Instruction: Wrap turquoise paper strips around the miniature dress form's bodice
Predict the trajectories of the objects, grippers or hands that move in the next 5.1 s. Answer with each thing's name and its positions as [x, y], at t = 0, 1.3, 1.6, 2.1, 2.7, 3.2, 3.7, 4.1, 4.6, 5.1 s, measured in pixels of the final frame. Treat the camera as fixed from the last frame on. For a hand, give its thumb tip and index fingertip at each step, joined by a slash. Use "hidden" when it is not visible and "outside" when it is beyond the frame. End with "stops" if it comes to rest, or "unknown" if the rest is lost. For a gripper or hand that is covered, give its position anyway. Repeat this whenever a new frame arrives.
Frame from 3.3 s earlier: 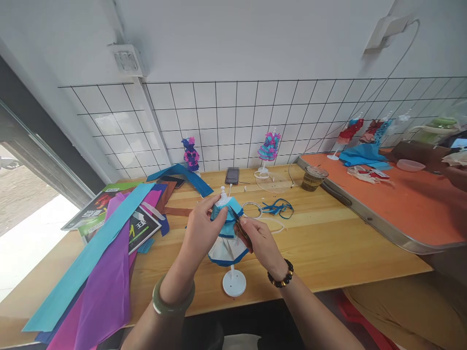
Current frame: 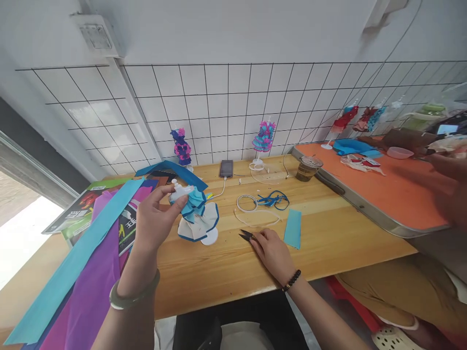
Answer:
miniature dress form with turquoise and white paper dress: hidden [210, 218] [212, 203] [189, 210] [203, 203] [206, 199] [204, 201] [211, 210] [205, 209] [202, 211]
right hand: [253, 241]/[252, 238] [213, 259]/[219, 270] [219, 231]/[221, 238] [206, 232]/[203, 234] [207, 230]/[207, 235] [208, 227]/[208, 231] [209, 229]/[209, 235] [208, 231]/[200, 219] [212, 232]/[203, 229] [234, 210]/[224, 200]

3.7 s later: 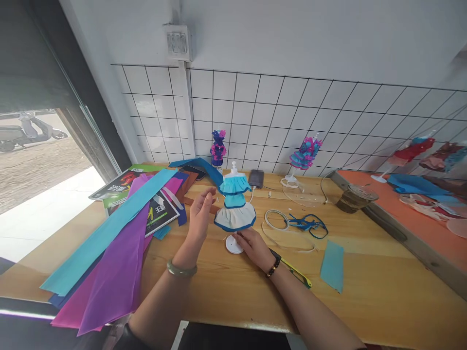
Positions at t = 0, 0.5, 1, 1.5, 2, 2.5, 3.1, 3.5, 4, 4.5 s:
miniature dress form with turquoise and white paper dress: [235, 204] [241, 215] [234, 212] [241, 212] [241, 213] [241, 214] [241, 215] [237, 212] stops
left hand: [210, 195]/[214, 188] [221, 208]/[220, 193] [215, 207]/[218, 188] [235, 193]/[231, 181] [233, 194]/[232, 183] [227, 195]/[236, 189] [232, 200]/[239, 199] [217, 206]/[224, 201] [221, 209]/[226, 211] [229, 221]/[231, 214]
right hand: [236, 234]/[234, 241] [234, 236]/[227, 222] [237, 239]/[228, 233] [275, 221]/[265, 207] [259, 228]/[248, 208] [255, 198]/[250, 178] [250, 197]/[241, 182] [263, 208]/[252, 200] [241, 250]/[235, 243] [233, 236]/[225, 220]

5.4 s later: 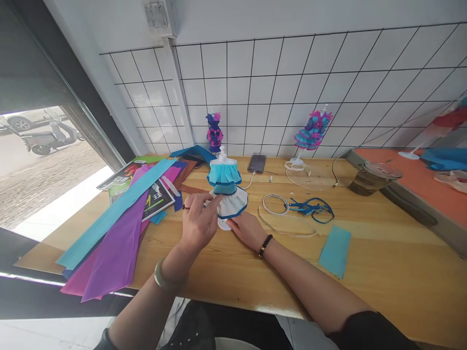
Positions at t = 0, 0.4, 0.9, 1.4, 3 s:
miniature dress form with turquoise and white paper dress: [225, 190] [225, 188] [225, 187] [224, 187] [238, 188]
left hand: [210, 207]/[223, 197] [211, 204]/[223, 196] [210, 203]/[225, 192] [213, 204]/[227, 195] [234, 218]/[236, 216]
right hand: [229, 220]/[226, 218] [229, 220]/[227, 220] [229, 221]/[227, 222] [228, 220]/[226, 221] [231, 215]/[226, 203]

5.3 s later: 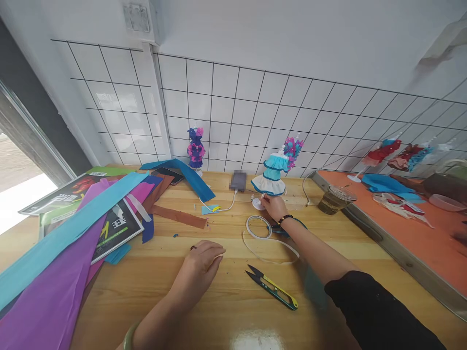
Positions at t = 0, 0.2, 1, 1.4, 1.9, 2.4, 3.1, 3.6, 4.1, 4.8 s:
short turquoise paper strip with dark blue edge: [314, 289] [314, 289] [314, 289] [314, 289] [314, 289] [314, 289] [314, 289] [314, 289] [316, 274] [296, 275]
left hand: [219, 255]/[226, 254] [218, 254]/[225, 253] [201, 234]/[224, 236] [182, 229]/[221, 235] [184, 243]/[211, 223] [147, 231]/[182, 212] [142, 224]/[176, 208] [213, 256]/[224, 243] [235, 275]/[238, 271] [284, 308]/[299, 292]

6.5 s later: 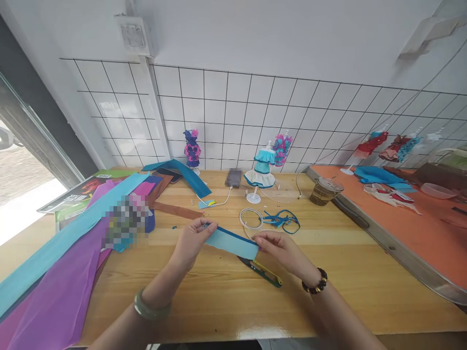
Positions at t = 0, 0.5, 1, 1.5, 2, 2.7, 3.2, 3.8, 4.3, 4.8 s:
miniature dress form with turquoise and white paper dress: [261, 169] [262, 170] [262, 166] [230, 193] [227, 194] [223, 189] stops
short turquoise paper strip with dark blue edge: [231, 242] [232, 259] [232, 281] [236, 284] [233, 269] [235, 223] [231, 182] [229, 175] stops
right hand: [257, 237]/[253, 242] [253, 196]/[255, 192] [248, 193]/[250, 193] [223, 212]/[219, 206] [228, 219]/[227, 223] [246, 216]/[246, 222] [247, 178]/[246, 181] [245, 173]/[244, 175] [252, 168]/[252, 166] [254, 167]/[258, 159]

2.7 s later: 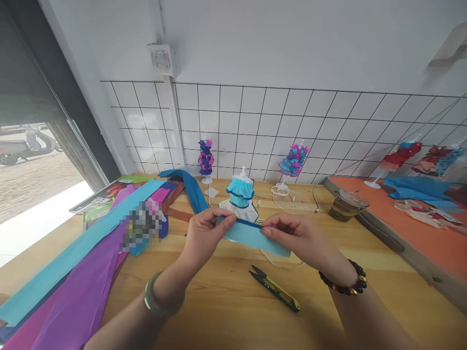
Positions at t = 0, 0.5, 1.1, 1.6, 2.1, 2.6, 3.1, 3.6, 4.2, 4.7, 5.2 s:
short turquoise paper strip with dark blue edge: [251, 236] [247, 196] [245, 190] [247, 189] [248, 191] [247, 192] [242, 188] [241, 187] [244, 190] [241, 202] [244, 200]
left hand: [237, 217]/[234, 218] [234, 181]/[223, 163] [232, 176]/[224, 163] [233, 177]/[229, 165] [234, 181]/[234, 167] [234, 182]/[233, 169] [227, 177]/[226, 169] [227, 175]/[226, 168] [226, 177]/[225, 168] [227, 184]/[229, 179] [227, 181]/[231, 177]
right hand: [262, 229]/[261, 235] [262, 190]/[261, 192] [260, 184]/[259, 186] [267, 180]/[267, 177] [270, 178]/[273, 170] [267, 176]/[271, 169] [262, 174]/[264, 170] [263, 174]/[264, 170] [268, 186]/[267, 176] [262, 203]/[260, 201] [263, 194]/[261, 192]

